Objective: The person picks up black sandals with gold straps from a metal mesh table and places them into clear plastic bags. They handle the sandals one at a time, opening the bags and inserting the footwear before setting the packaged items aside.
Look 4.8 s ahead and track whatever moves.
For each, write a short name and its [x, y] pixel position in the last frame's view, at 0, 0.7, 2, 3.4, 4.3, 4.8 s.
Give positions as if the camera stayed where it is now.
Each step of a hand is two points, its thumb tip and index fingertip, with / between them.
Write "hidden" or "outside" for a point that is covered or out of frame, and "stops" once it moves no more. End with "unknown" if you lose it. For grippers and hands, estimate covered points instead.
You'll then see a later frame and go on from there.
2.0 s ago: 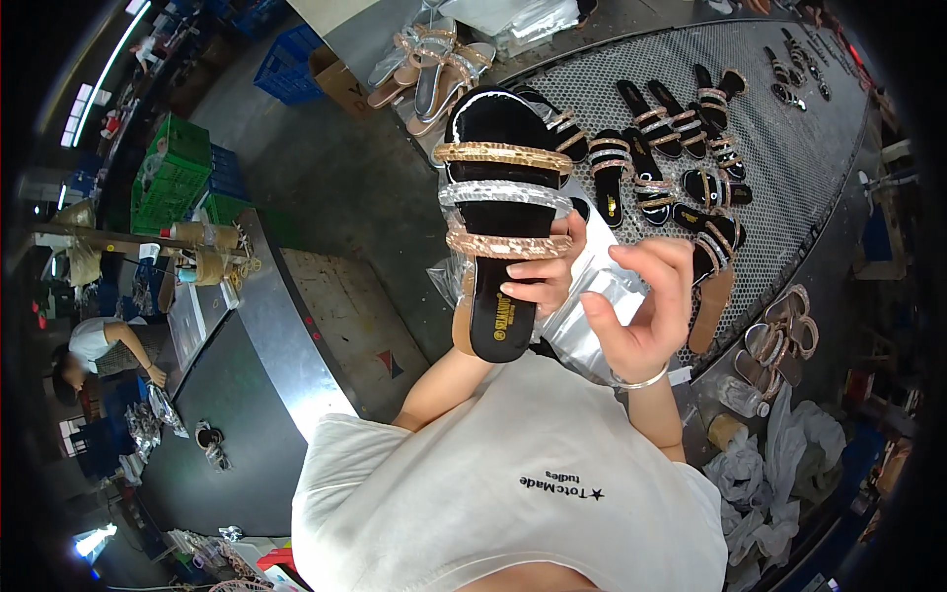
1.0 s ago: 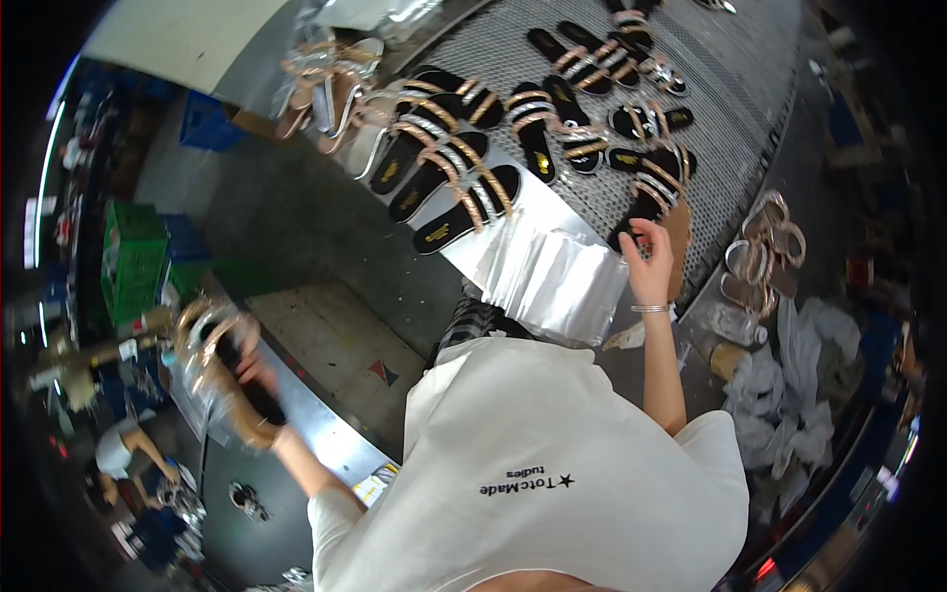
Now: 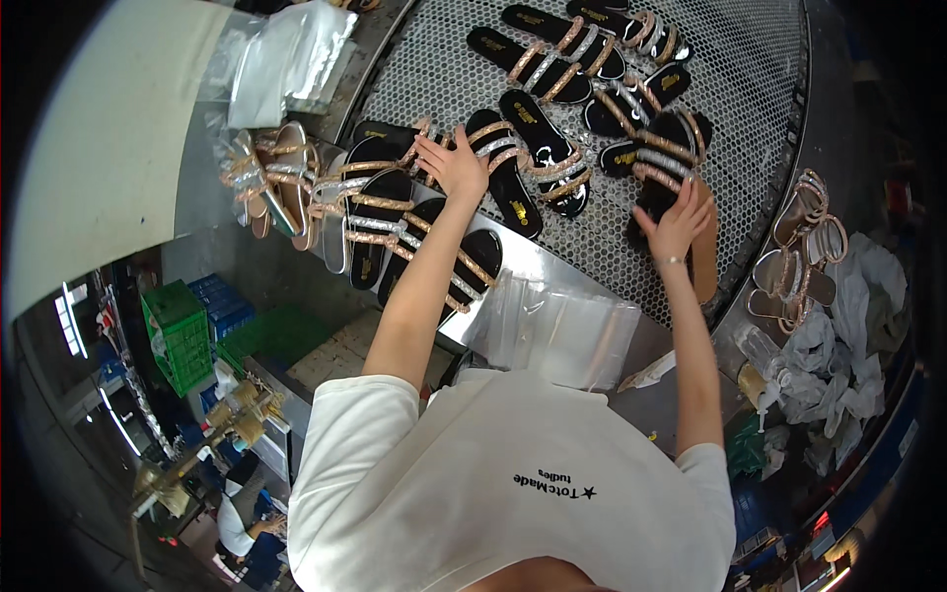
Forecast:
black sandal with gold and silver straps: [405, 145] [432, 42] [668, 380] [668, 380] [668, 380] [676, 384]
black sandal with gold and silver straps: [669, 169] [664, 273] stops
sandal with tan sole: [703, 241] [701, 201] stops
clear plastic bag: hidden hidden [594, 359] [528, 379] [510, 438] [520, 355]
left hand: [483, 155]/[456, 123] [476, 94]/[438, 85] [579, 336]/[578, 332] [509, 353]/[517, 351] [449, 369]/[459, 390] [526, 317]/[541, 312]
right hand: [636, 205]/[689, 179] [598, 259]/[643, 219] [620, 367]/[629, 358] [541, 363]/[559, 346] [589, 372]/[607, 364] [620, 410]/[651, 396]

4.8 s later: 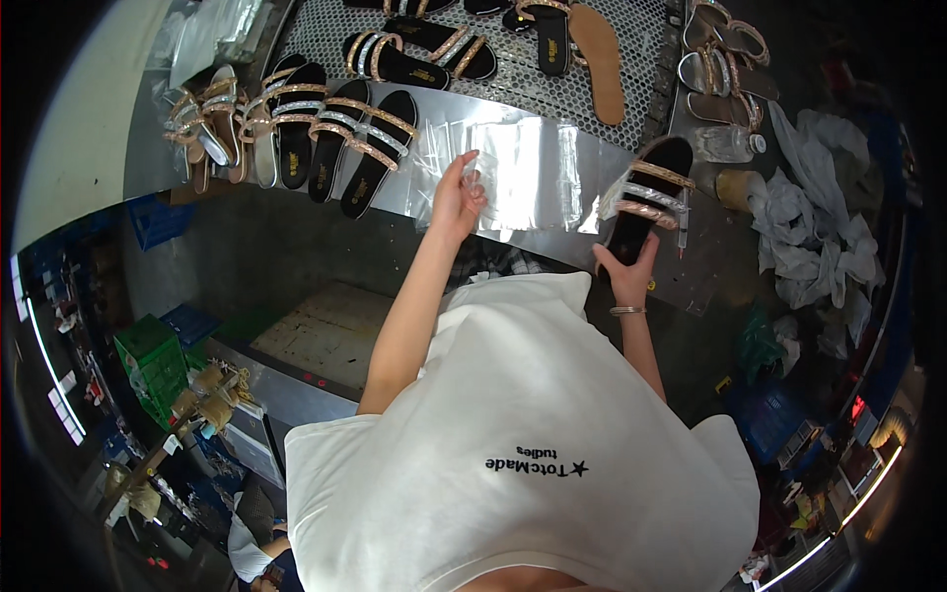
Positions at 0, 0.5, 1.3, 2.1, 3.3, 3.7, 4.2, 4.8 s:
black sandal with gold and silver straps: [650, 200] [506, 189] [398, 150] [402, 109] [273, 438] [273, 438] hidden hidden
black sandal with gold and silver straps: [552, 30] [552, 30] [534, 10] [450, 31] [273, 436] [273, 436] hidden hidden
black sandal with gold and silver straps: [395, 62] [395, 62] [395, 62] [395, 62] [400, 38] [593, 67] [653, 218] [652, 213]
clear plastic bag: [451, 175] [440, 163] [391, 140] [401, 106] [276, 440] [276, 440] hidden hidden
clear plastic bag: hidden hidden hidden hidden hidden hidden [537, 173] [492, 180]
left hand: [457, 158]/[473, 155] [499, 179]/[502, 170] [394, 156]/[391, 143] [405, 137]/[383, 124] [362, 248]/[360, 238] [527, 177]/[518, 165] [547, 182]/[545, 175] [475, 174]/[487, 168]
right hand: [598, 245]/[629, 227] [542, 236]/[539, 192] [533, 87]/[554, 66] [483, 136]/[501, 84] [426, 63]/[436, 48] [596, 107]/[603, 96] [650, 243]/[667, 237] [487, 187]/[490, 165]

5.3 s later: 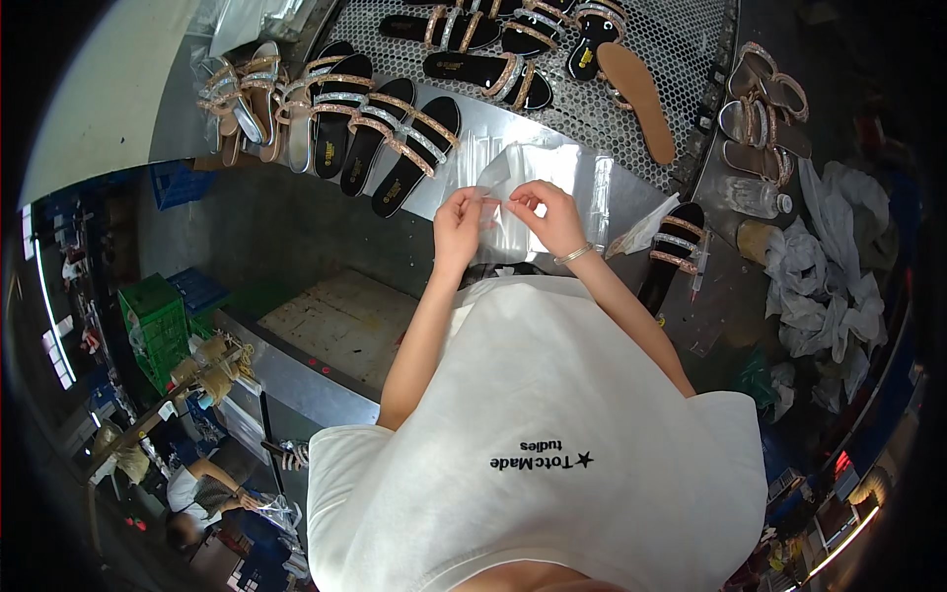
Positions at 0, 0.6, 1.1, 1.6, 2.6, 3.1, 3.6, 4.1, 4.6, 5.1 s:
sandal with tan sole: [638, 101] [638, 101] [638, 101] [638, 101] [638, 101] [638, 101] [638, 101] [638, 101] [623, 108] [673, 3]
black sandal with gold and silver straps: [672, 255] [672, 255] [672, 255] [672, 255] [550, 219] [515, 192] [478, 166] [505, 143] [446, 212] [428, 212]
clear plastic bag: [502, 200] [502, 207] [481, 190] [478, 211] [486, 180] [494, 175] [467, 159] [492, 157] [437, 209] [411, 214]
left hand: [483, 198]/[489, 193] [480, 194]/[497, 201] [485, 195]/[485, 199] [431, 190]/[428, 210] [492, 173]/[506, 174] [528, 225]/[535, 205] [499, 213]/[502, 192] [519, 263]/[516, 239] [436, 199]/[461, 190] [420, 205]/[438, 198]
right hand: [508, 208]/[516, 200] [524, 204]/[530, 201] [549, 203]/[562, 184] [527, 205]/[533, 204] [588, 258]/[597, 231] [534, 231]/[536, 203] [508, 218]/[527, 153] [520, 193]/[548, 148] [581, 148]/[589, 111] [649, 40]/[680, 14]

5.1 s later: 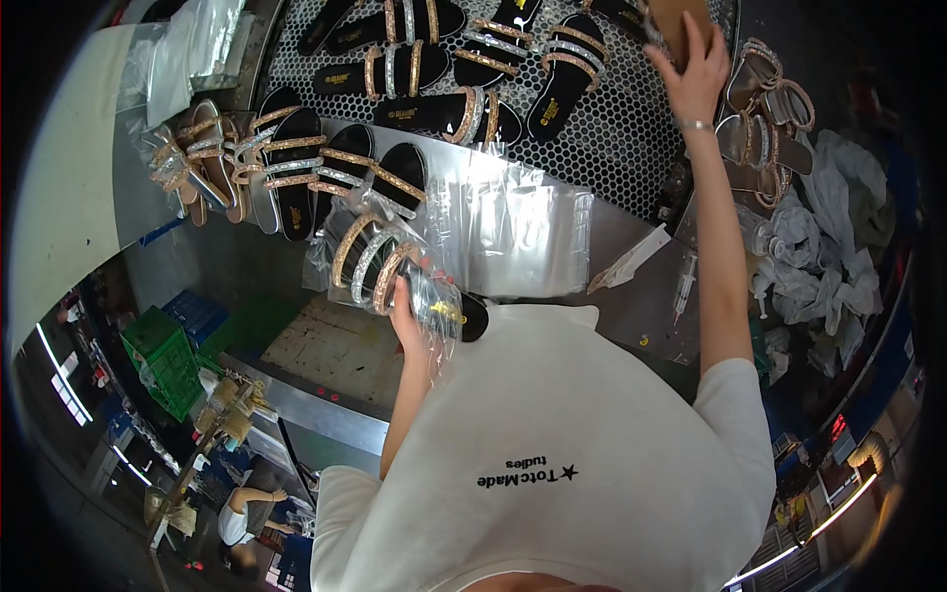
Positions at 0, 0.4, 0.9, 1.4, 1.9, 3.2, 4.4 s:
black sandal with gold and silver straps: [405, 275] [406, 253] [399, 249] [343, 411] [323, 495] [323, 495] hidden
black sandal with gold and silver straps: [567, 75] [573, 75] [438, 252] [355, 417] [323, 493] [323, 493] hidden
black sandal with gold and silver straps: [621, 15] [621, 15] [621, 15] [621, 15] [621, 15] [621, 15] [547, 271]
clear plastic bag: [389, 269] [394, 243] [388, 233] [340, 405] [325, 498] [325, 498] hidden
clear plastic bag: hidden hidden hidden [523, 247] [517, 274] [454, 218] [506, 277]
left hand: [396, 280]/[413, 260] [397, 263]/[416, 244] [427, 292]/[440, 264] [299, 501]/[279, 473] [527, 249]/[523, 228] [406, 217]/[412, 231] [491, 218]/[504, 212]
right hand: [639, 55]/[680, 23] [601, 73]/[608, 49] [486, 279]/[472, 226] [531, 209]/[551, 205] [531, 221]/[541, 219] [507, 213]/[513, 207] [587, 278]/[592, 252]

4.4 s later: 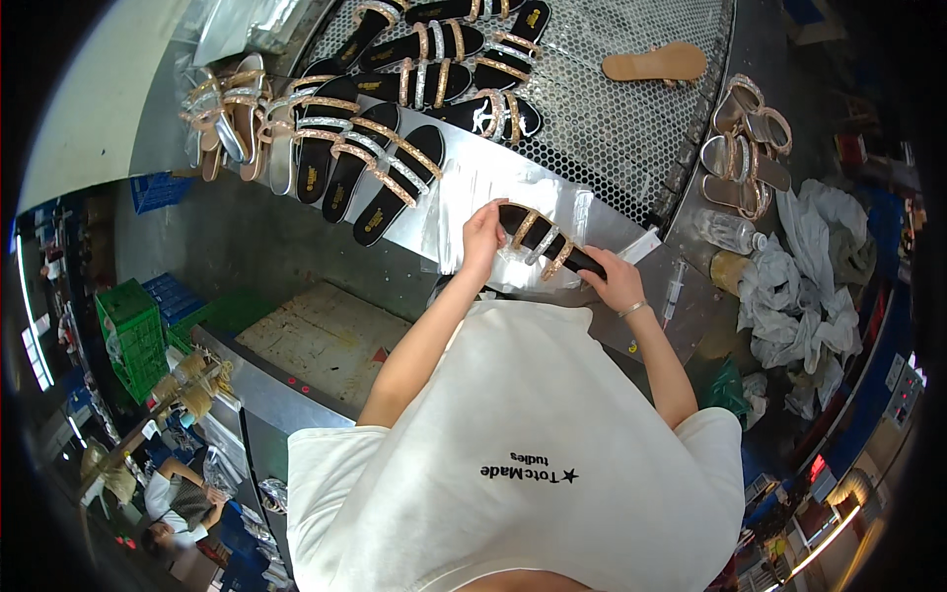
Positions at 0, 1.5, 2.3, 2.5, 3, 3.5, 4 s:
black sandal with gold and silver straps: [550, 244] [334, 173] [424, 204] [351, 310] [299, 491] stops
black sandal with gold and silver straps: [413, 83] [410, 81] [468, 202] [359, 303] [299, 488] stops
clear plastic bag: [511, 249] [319, 184] [426, 190] [337, 305] [301, 493] stops
clear plastic bag: hidden hidden hidden hidden [554, 236] [558, 245] [527, 236]
left hand: [497, 206]/[509, 204] [285, 205]/[328, 167] [433, 233]/[425, 198] [344, 333]/[350, 308] [437, 291]/[433, 274] [563, 249]/[561, 238] [520, 231]/[526, 229]
right hand: [583, 271]/[587, 248] [436, 81]/[451, 79] [469, 165]/[481, 144] [473, 220]/[471, 195] [581, 249]/[591, 237] [601, 248]/[609, 237] [547, 238]/[554, 222]

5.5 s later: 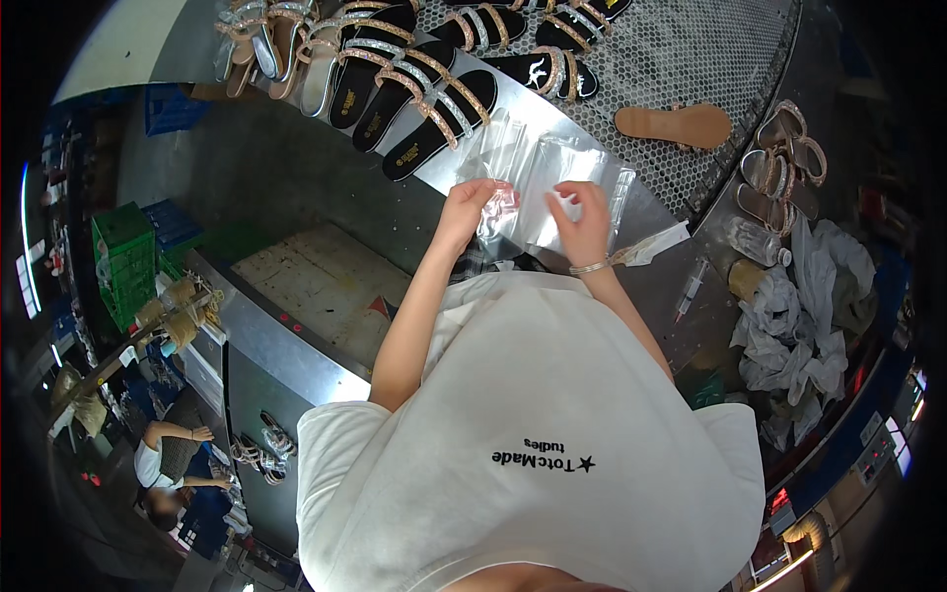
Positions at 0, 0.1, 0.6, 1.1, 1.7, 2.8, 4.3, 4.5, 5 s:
black sandal with gold and silver straps: [542, 74] [542, 74] [542, 74] [541, 55] [674, 145] [621, 131] [837, 94] hidden hidden
clear plastic bag: [499, 181] [502, 182] [496, 179] [466, 167] [553, 175] [525, 150] [508, 158] [513, 173] [514, 172]
left hand: [495, 182]/[507, 191] [500, 182]/[508, 191] [441, 160]/[449, 185] [408, 146]/[437, 158] [561, 165]/[582, 150] [599, 209]/[582, 143] [514, 182]/[501, 140] [516, 179]/[508, 142] [517, 179]/[512, 148]
right hand: [549, 202]/[561, 188] [520, 204]/[530, 193] [545, 171]/[553, 169] [555, 52]/[573, 71] [701, 104]/[714, 118] [615, 209]/[625, 168] [750, 132]/[790, 104] [825, 128]/[856, 103] [847, 154]/[867, 104]

